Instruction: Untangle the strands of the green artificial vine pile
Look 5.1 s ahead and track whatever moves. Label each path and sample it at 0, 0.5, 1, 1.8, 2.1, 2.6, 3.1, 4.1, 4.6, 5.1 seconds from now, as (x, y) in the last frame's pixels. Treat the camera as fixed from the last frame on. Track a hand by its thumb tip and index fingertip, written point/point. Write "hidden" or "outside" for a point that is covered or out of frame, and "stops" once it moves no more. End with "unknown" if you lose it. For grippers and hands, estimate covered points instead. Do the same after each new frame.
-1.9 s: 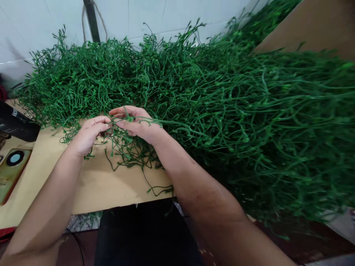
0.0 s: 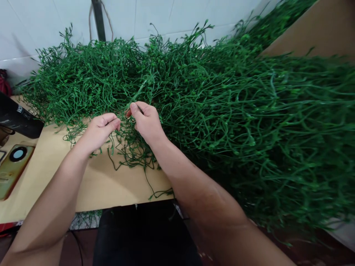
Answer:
long green vine strand: (138, 95) (147, 106) hidden hidden hidden hidden hidden hidden hidden hidden
green vine strand: hidden hidden (112, 110) (96, 101) (88, 88) hidden hidden hidden hidden hidden
green vine strand: hidden hidden hidden hidden hidden (113, 123) (113, 104) (117, 110) (116, 109) (113, 113)
left hand: (122, 120)/(118, 130) (131, 121)/(125, 132) (114, 111)/(110, 122) (94, 108)/(95, 116) (84, 98)/(87, 111) (114, 111)/(113, 122) (103, 107)/(105, 116) (109, 111)/(107, 117) stops
right hand: (128, 99)/(129, 116) (158, 82)/(149, 97) (115, 114)/(119, 113) (115, 126)/(129, 141) (133, 105)/(139, 105) (107, 127)/(112, 128) (109, 131)/(119, 140) (111, 115)/(116, 135) (113, 119)/(120, 121) (112, 123)/(117, 132)

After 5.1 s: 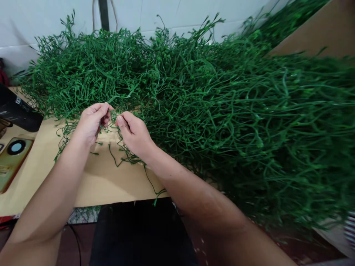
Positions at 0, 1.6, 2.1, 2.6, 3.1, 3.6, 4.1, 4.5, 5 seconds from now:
small tangle of green vine strands: (67, 134) (67, 134) (67, 134) (67, 134) (61, 144) (99, 136) (102, 138) (103, 135) (105, 136)
right hand: (115, 118)/(120, 128) (132, 114)/(129, 116) (127, 121)/(125, 123) (124, 124)/(122, 126) (115, 132)/(113, 134) (112, 130)/(111, 130) (115, 124)/(115, 134) (114, 126)/(118, 133) (113, 128)/(119, 133)

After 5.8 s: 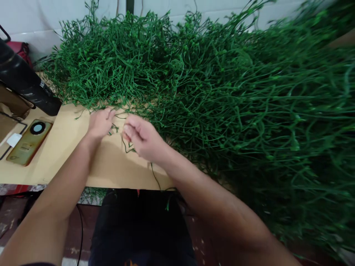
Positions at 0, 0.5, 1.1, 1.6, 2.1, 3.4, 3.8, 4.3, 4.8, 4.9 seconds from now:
small tangle of green vine strands: (115, 124) (118, 116) (117, 115) (117, 114) (114, 114) (120, 111) (118, 112) (121, 111) (117, 113) (117, 112)
green vine strand: hidden hidden (122, 103) (126, 102) (121, 81) hidden hidden hidden hidden hidden
left hand: (115, 113)/(112, 121) (114, 107)/(109, 115) (117, 106)/(114, 114) (111, 106)/(109, 113) (105, 105)/(105, 112) (121, 112)/(119, 105) (108, 102)/(111, 100) (116, 114)/(115, 112) (113, 114)/(112, 115) (113, 115)/(112, 115)
right hand: (123, 131)/(128, 140) (187, 98)/(192, 95) (122, 104)/(121, 104) (126, 101)/(130, 108) (130, 84)/(131, 96) (126, 105)/(127, 106) (126, 98)/(129, 107) (127, 94)/(130, 102) (118, 111)/(124, 113) (120, 109)/(124, 113)

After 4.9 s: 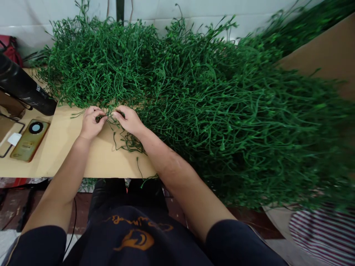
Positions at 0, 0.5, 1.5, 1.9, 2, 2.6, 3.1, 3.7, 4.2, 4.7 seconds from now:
right hand: (112, 113)/(116, 117) (115, 108)/(116, 115) (162, 60)/(157, 86) (170, 91)/(181, 77) (146, 100)/(151, 90) (115, 116)/(118, 123) (125, 130)/(128, 141) (124, 117)/(128, 105) (114, 117)/(117, 124) (189, 89)/(192, 83)

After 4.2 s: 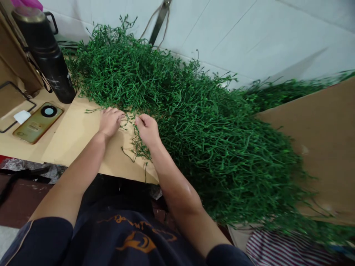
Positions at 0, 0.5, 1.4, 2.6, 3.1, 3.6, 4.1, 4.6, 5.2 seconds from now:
small tangle of green vine strands: (128, 119) (126, 118) (128, 118) (130, 117) (121, 115) (128, 115) (125, 117) stops
left hand: (123, 116)/(124, 117) (120, 115)/(121, 114) (120, 111)/(126, 102) (127, 104)/(125, 111) (115, 97)/(120, 101) (124, 106)/(125, 106) (125, 107)/(127, 106) (126, 108)/(126, 106) (123, 114)/(123, 108)
right hand: (136, 119)/(137, 127) (212, 113)/(214, 109) (136, 113)/(135, 115) (138, 108)/(138, 113) (122, 121)/(122, 122) (142, 114)/(141, 106) (129, 114)/(128, 122) (134, 113)/(130, 118) (135, 113)/(132, 118)

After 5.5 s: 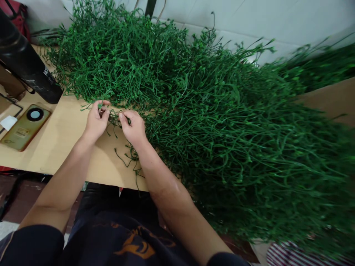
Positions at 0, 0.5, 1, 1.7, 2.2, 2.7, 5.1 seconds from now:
small tangle of green vine strands: (113, 118) (113, 122) (115, 122) (115, 125) (112, 124) (108, 119) (107, 123)
left hand: (110, 112)/(109, 104) (118, 114)/(113, 105) (116, 109)/(111, 115) (114, 116)/(112, 117) (114, 117)/(110, 118) unknown
right hand: (119, 113)/(119, 120) (117, 114)/(122, 123) (121, 112)/(123, 119) (120, 111)/(123, 123) (117, 112)/(122, 111) (114, 117)/(119, 129) (116, 120)/(121, 129)

